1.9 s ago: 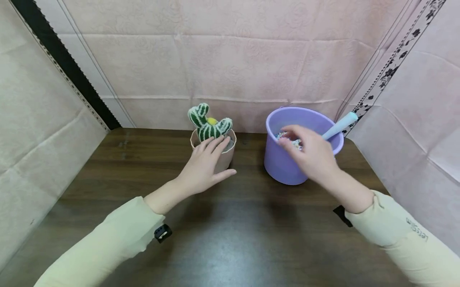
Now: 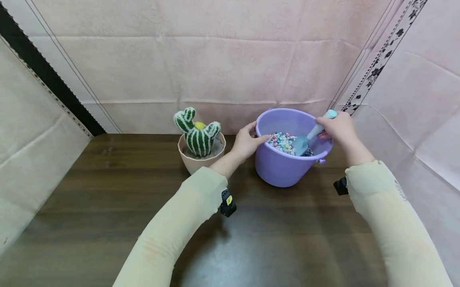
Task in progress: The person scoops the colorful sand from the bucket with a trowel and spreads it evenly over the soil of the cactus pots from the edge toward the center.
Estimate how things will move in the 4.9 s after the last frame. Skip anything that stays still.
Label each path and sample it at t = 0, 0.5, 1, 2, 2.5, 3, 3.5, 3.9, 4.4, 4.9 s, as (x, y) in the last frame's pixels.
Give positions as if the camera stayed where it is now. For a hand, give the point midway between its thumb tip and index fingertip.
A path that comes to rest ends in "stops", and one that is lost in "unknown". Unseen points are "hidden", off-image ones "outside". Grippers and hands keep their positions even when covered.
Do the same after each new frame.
light blue plastic trowel: (313, 134) (310, 137) (298, 131) (302, 125) (308, 125) (311, 122) (301, 120) (292, 119) (284, 120) (271, 122)
left hand: (261, 128) (261, 128) (261, 129) (260, 128) (260, 129) (247, 132) (217, 136) (194, 138) (174, 137) (178, 142)
right hand: (319, 121) (317, 123) (309, 120) (324, 115) (331, 116) (333, 115) (324, 112) (314, 111) (305, 111) (292, 112)

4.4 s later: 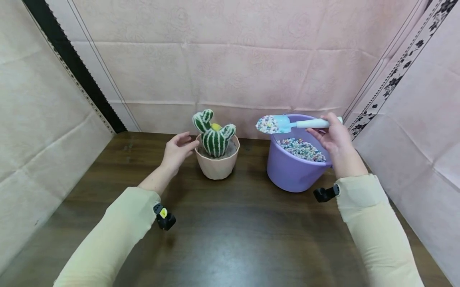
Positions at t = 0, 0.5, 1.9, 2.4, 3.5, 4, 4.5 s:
light blue plastic trowel: (298, 124) (286, 126) (266, 128) (263, 127) (260, 119) (272, 116) (307, 107)
left hand: (192, 137) (195, 142) (197, 144) (197, 144) (197, 144) (196, 142) (202, 145)
right hand: (320, 117) (306, 118) (281, 114) (278, 113) (271, 105) (288, 103) (328, 94)

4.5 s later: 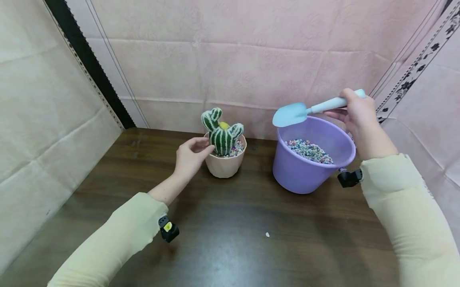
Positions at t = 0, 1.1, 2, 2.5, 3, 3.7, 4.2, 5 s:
light blue plastic trowel: (316, 108) (347, 130) (323, 143) (318, 136) (320, 133) (333, 133) (338, 131) (334, 126)
left hand: (210, 143) (273, 137) (282, 134) (282, 134) (283, 134) (281, 135) (248, 141) (201, 143)
right hand: (338, 96) (365, 119) (330, 132) (334, 126) (341, 125) (356, 126) (361, 124) (358, 120)

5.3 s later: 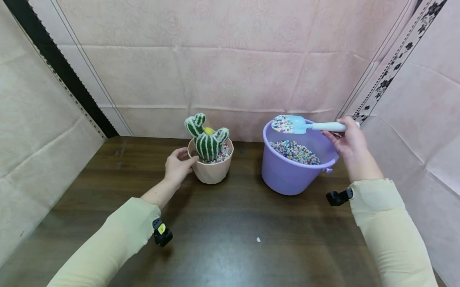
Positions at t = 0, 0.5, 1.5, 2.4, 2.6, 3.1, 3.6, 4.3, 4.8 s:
light blue plastic trowel: (314, 126) (307, 127) (279, 129) (263, 129) (261, 130) (256, 127) (253, 121) (270, 118) (308, 114)
left hand: (191, 152) (189, 148) (192, 142) (193, 143) (193, 142) (194, 143) (193, 142) (185, 142) (208, 154)
right hand: (336, 119) (329, 121) (299, 121) (278, 118) (275, 116) (269, 115) (262, 110) (286, 107) (330, 104)

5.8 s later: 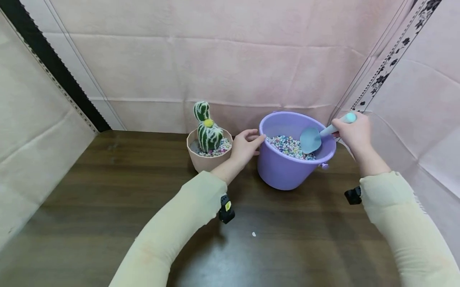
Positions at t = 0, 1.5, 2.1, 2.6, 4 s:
light blue plastic trowel: (326, 132) (300, 133) (304, 130) (314, 128) (320, 127)
left hand: (261, 133) (263, 131) (263, 131) (262, 130) (187, 145)
right hand: (336, 121) (317, 123) (325, 120) (335, 121) (342, 121)

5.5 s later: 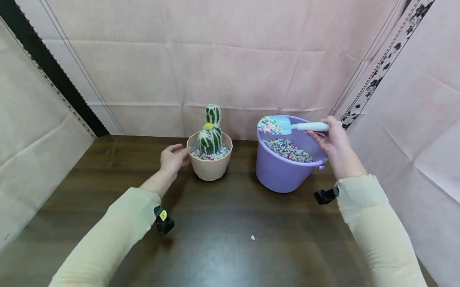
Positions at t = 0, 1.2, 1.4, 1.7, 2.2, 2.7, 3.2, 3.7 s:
light blue plastic trowel: (298, 127) (266, 128) (263, 128) (260, 128) (255, 128) (254, 125) (255, 118) (260, 117)
right hand: (320, 120) (285, 119) (281, 118) (275, 116) (269, 114) (266, 111) (267, 105) (276, 103)

